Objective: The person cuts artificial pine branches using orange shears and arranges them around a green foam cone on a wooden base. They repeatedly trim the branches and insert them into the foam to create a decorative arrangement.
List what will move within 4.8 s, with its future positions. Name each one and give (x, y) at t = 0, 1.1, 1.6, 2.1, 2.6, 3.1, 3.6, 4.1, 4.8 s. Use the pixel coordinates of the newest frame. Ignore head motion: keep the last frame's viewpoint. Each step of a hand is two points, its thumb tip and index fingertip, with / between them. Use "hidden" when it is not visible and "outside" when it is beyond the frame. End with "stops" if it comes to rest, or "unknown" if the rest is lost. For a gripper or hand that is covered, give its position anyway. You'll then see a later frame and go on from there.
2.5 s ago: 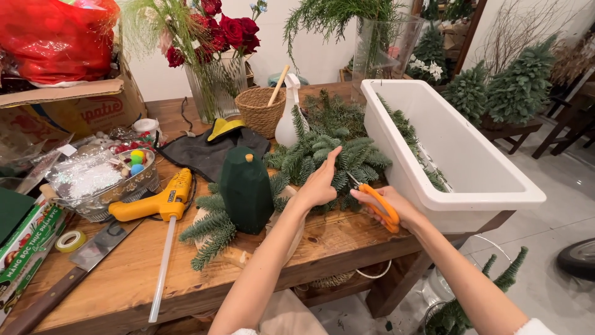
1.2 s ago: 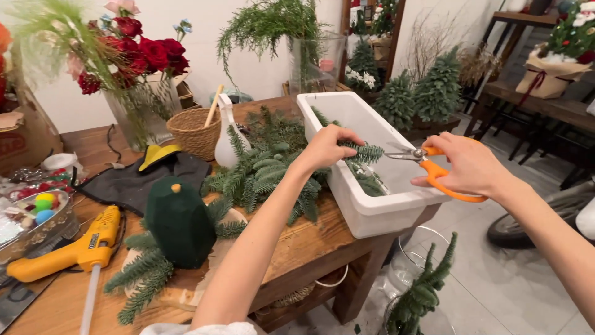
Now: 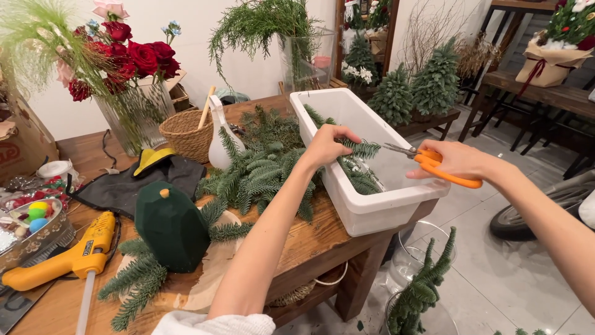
orange-handled shears: (431, 163) (424, 166) (425, 165) (424, 168) (424, 168) (420, 161) (384, 159) (308, 247) (312, 236)
small pine sprig: (360, 148) (365, 155) (362, 151) (362, 152) (363, 153) (357, 147) (309, 198) (190, 312) (184, 306)
left hand: (351, 150)/(361, 144) (355, 155)/(368, 149) (347, 150)/(365, 145) (349, 151)/(366, 145) (349, 151)/(368, 149) (349, 145)/(359, 141) (307, 198)/(299, 193) (188, 311)/(179, 315) (165, 308)/(175, 298)
right hand: (406, 176)/(421, 166) (403, 181)/(414, 174) (404, 180)/(423, 161) (404, 176)/(426, 164) (405, 175)/(425, 170) (401, 176)/(416, 164) (370, 175)/(382, 148) (305, 255)/(318, 240) (163, 294)/(186, 281)

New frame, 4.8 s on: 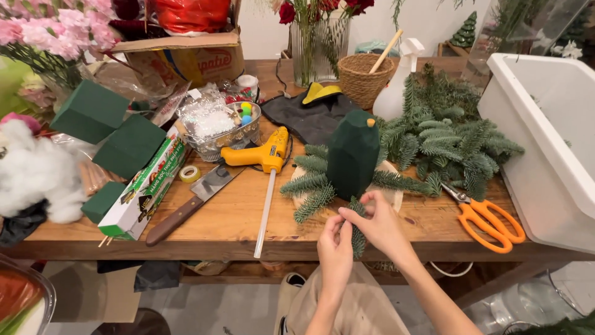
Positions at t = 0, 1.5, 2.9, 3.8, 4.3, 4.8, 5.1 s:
orange-handled shears: (483, 219) (483, 219) (483, 219) (483, 219) (483, 219) (483, 219) (474, 211)
small pine sprig: (357, 228) (383, 189) (393, 192) (383, 188) (380, 186) (385, 193) (395, 200)
left hand: (348, 222)/(352, 217) (377, 144)/(342, 116) (382, 149)/(342, 118) (382, 152)/(343, 123) (381, 151)/(341, 122) (384, 154)/(343, 123) (387, 154)/(345, 124)
right hand: (345, 210)/(362, 208) (380, 190)/(380, 187) (428, 180)/(422, 177) (377, 191)/(378, 183) (376, 190)/(388, 192) (397, 207)/(400, 201) (475, 213)/(479, 199)

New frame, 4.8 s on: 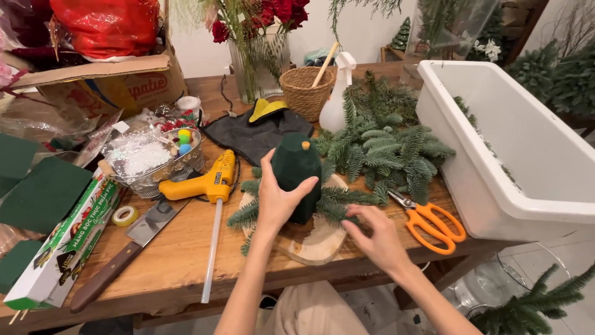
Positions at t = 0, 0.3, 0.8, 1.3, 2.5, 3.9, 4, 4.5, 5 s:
orange-handled shears: (428, 222) (417, 216) (424, 217) (434, 183) outside outside outside outside outside
large bushy pine branch: hidden hidden hidden hidden (523, 331) (569, 320) (587, 320) stops
slender forked pine branch: hidden hidden hidden hidden outside outside outside outside (577, 330)
left hand: (318, 179)/(278, 148) (321, 178)/(279, 149) (381, 155)/(382, 147) (422, 165)/(425, 158) outside (509, 318)/(511, 315) (545, 294)/(528, 271) outside (588, 320)/outside
right hand: (344, 225)/(346, 218) (417, 219)/(419, 205) (426, 221)/(433, 203) (426, 174)/(440, 164) outside outside outside outside outside

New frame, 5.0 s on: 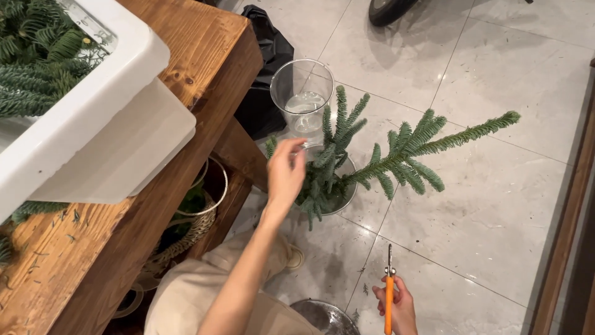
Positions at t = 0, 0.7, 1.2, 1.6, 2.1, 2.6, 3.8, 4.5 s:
orange-handled shears: (389, 292) (325, 193) (341, 199) (329, 242) (386, 239) (436, 259) outside hidden
large bushy pine branch: (279, 167) (280, 169) (240, 193) (278, 244) (375, 262) (383, 240) outside hidden
left hand: (301, 152)/(307, 142) (275, 165)/(272, 170) (216, 206)/(221, 221) (269, 278)/(268, 270) (298, 287)/(297, 284) (320, 231)/(323, 226) unknown
right hand: (374, 287)/(381, 283) (314, 194)/(319, 181) (329, 200)/(335, 186) (315, 230)/(316, 226) (369, 251)/(365, 252) (420, 278)/(405, 245) (212, 24)/outside outside

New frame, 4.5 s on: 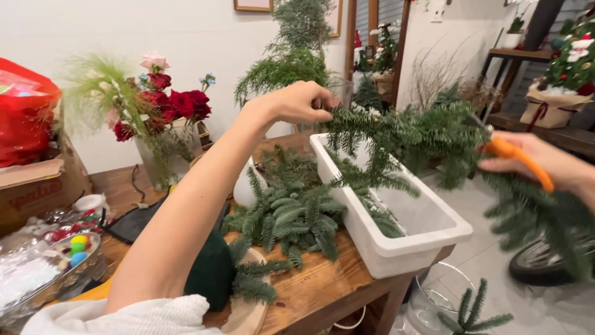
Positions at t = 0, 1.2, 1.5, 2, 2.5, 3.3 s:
orange-handled shears: (509, 154) (341, 127) (330, 133) (329, 151) (325, 160) (318, 151)
large bushy pine branch: (437, 138) (325, 101) (314, 108) (316, 128) (317, 123) (325, 123)
left hand: (332, 118)/(321, 117) (267, 112)/(259, 116) (263, 119)/(255, 123) (261, 140)/(252, 144) (264, 135)/(255, 142) (270, 135)/(261, 141)
right hand: (481, 168)/(487, 159) (332, 134)/(339, 116) (325, 136)/(329, 128) (320, 156)/(326, 145) (310, 165)/(318, 155) (302, 157)/(315, 146)

